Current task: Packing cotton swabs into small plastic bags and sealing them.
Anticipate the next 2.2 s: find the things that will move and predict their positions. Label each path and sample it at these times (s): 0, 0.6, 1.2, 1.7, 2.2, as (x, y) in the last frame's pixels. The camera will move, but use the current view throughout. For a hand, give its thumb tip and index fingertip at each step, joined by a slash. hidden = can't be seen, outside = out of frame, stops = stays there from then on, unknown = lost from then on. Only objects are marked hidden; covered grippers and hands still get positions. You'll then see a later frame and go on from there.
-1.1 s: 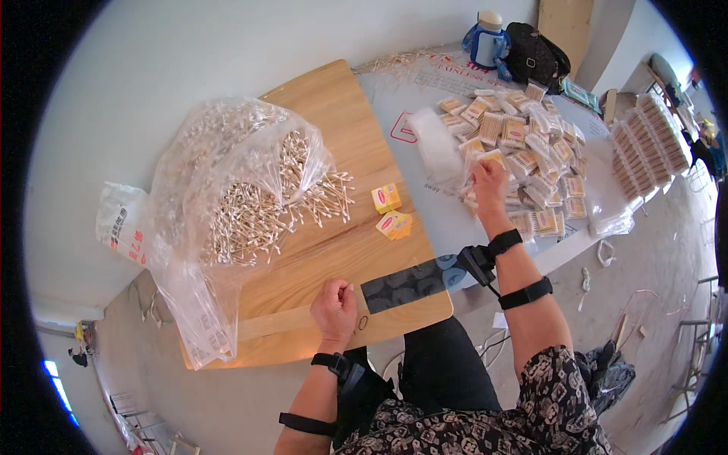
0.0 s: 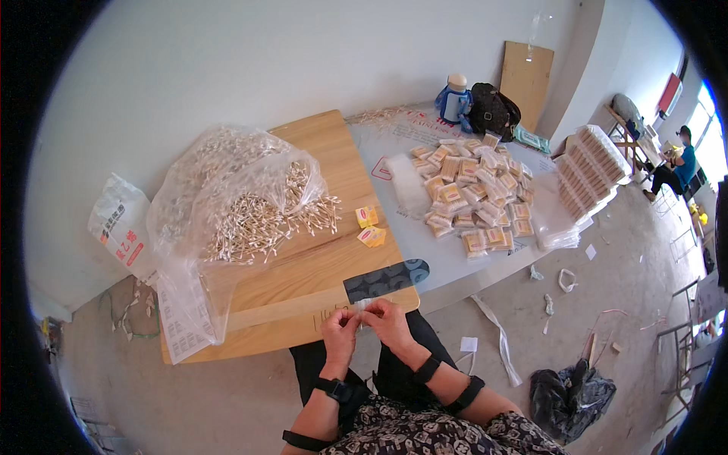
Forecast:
left hand: (358, 315)/(358, 317) (368, 322)/(364, 326) (360, 312)/(359, 316) (374, 315)/(369, 312) (365, 310)/(365, 315)
right hand: (362, 312)/(365, 313) (364, 315)/(365, 320) (372, 310)/(375, 317) stops

